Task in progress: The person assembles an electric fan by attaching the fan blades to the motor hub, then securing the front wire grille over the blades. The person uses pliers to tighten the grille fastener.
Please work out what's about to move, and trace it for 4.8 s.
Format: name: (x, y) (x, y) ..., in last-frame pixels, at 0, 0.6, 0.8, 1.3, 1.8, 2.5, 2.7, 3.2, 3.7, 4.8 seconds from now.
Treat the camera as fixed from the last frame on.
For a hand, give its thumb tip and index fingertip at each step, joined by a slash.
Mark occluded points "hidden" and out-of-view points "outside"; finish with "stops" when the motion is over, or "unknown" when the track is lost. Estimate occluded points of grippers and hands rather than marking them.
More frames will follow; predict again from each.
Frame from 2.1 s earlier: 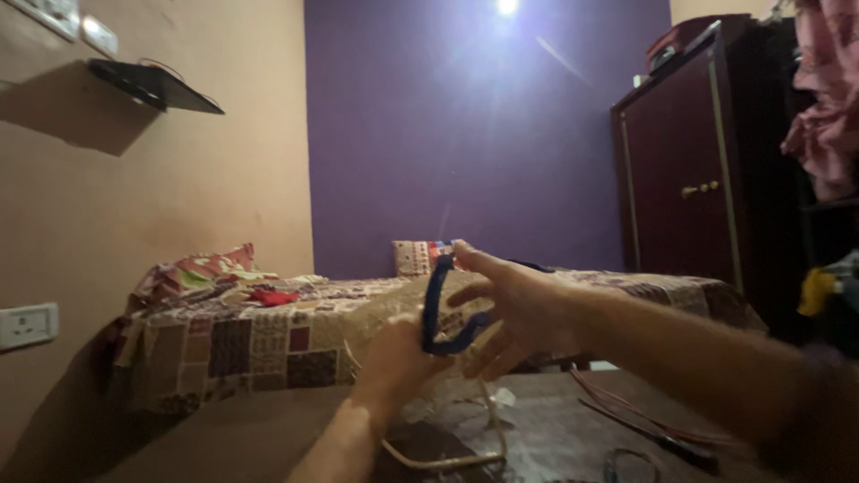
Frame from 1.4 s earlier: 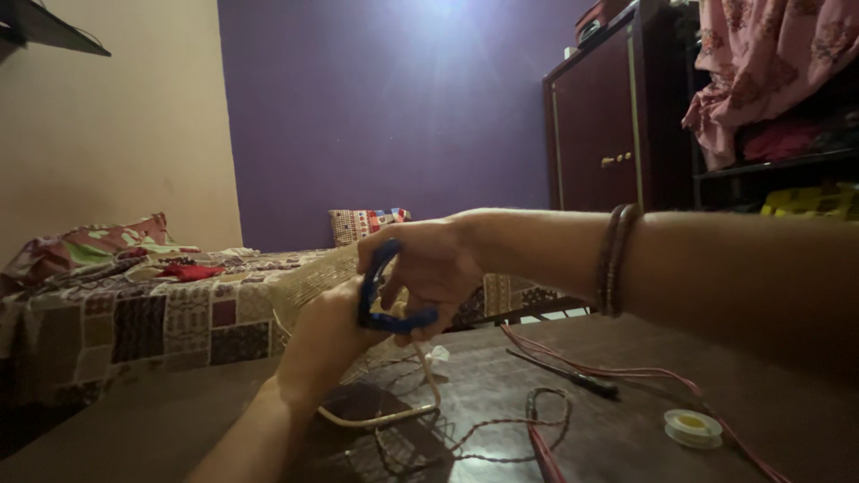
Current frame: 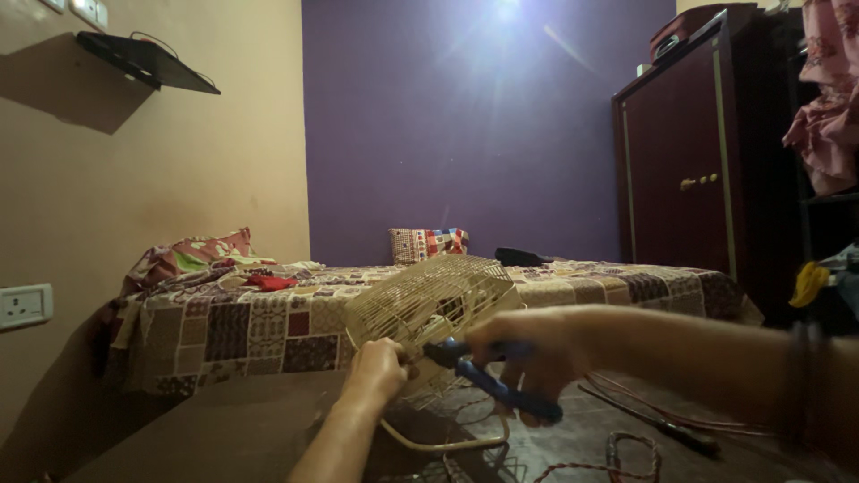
blue-handled pliers: (481, 370) (473, 398) (472, 398) (485, 407) (493, 410) (509, 378) (508, 371) (505, 365) (502, 358) (501, 346)
right hand: (480, 352)/(483, 373) (491, 437)/(484, 417) (490, 447)/(483, 416) (500, 436)/(483, 417) (524, 420)/(481, 430) (534, 377)/(501, 392) (531, 376)/(503, 384) (535, 366)/(502, 379) (526, 359)/(494, 372) (504, 344)/(502, 365)

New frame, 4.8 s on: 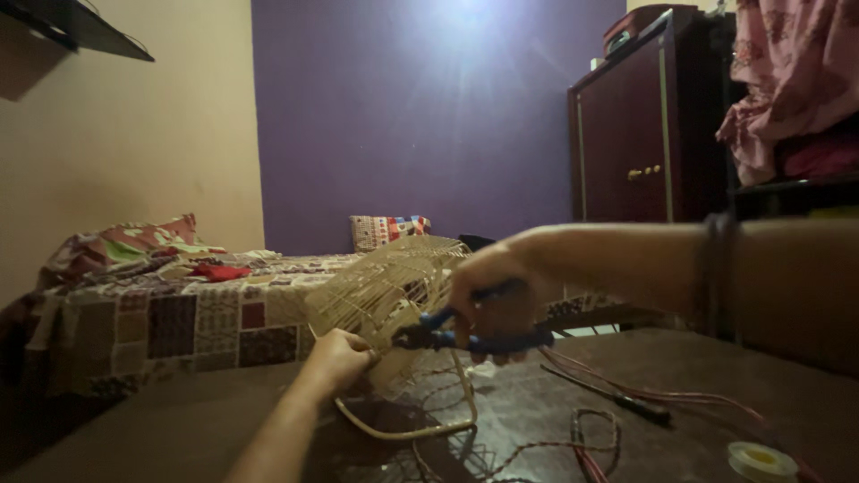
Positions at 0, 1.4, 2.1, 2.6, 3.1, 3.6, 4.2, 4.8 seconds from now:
blue-handled pliers: (463, 326) (470, 351) (450, 366) (461, 377) (438, 325) (441, 298) (447, 313) (438, 295)
left hand: (376, 353)/(375, 355) (374, 354)/(373, 355) (364, 354)/(363, 346) (433, 374)/(446, 301) (470, 351)/(425, 322) (471, 348)/(454, 321) (469, 366)/(437, 324) (366, 367)/(361, 357)
right hand: (467, 324)/(465, 346) (487, 346)/(477, 360) (472, 346)/(476, 358) (477, 352)/(467, 362) (529, 261)/(476, 238) (418, 286)/(409, 252) (440, 250)/(411, 264) (451, 252)/(426, 247)

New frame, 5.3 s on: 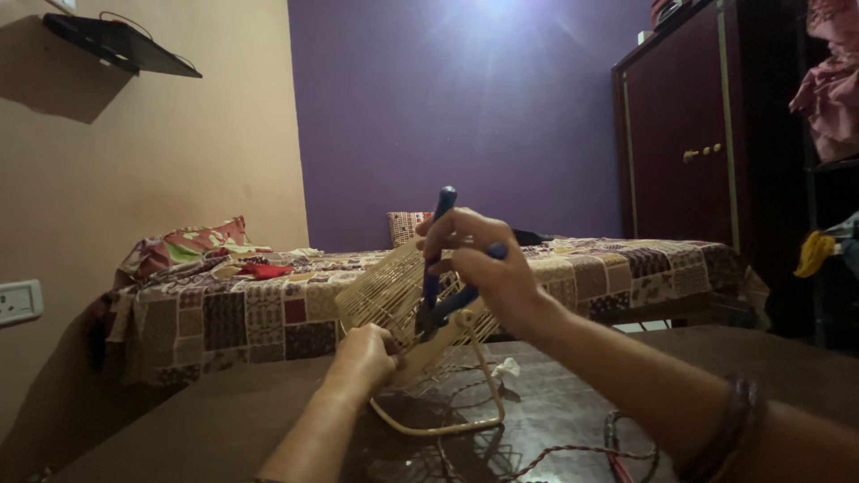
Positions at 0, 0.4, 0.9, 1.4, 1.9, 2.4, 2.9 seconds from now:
blue-handled pliers: (443, 279) (434, 299) (433, 308) (429, 313) (419, 297) (429, 339) (439, 427)
right hand: (458, 263)/(436, 252) (449, 291)/(427, 284) (456, 313)/(412, 276) (456, 320)/(406, 263) (405, 305)/(402, 232) (414, 345)/(403, 322) (432, 467)/(416, 438)

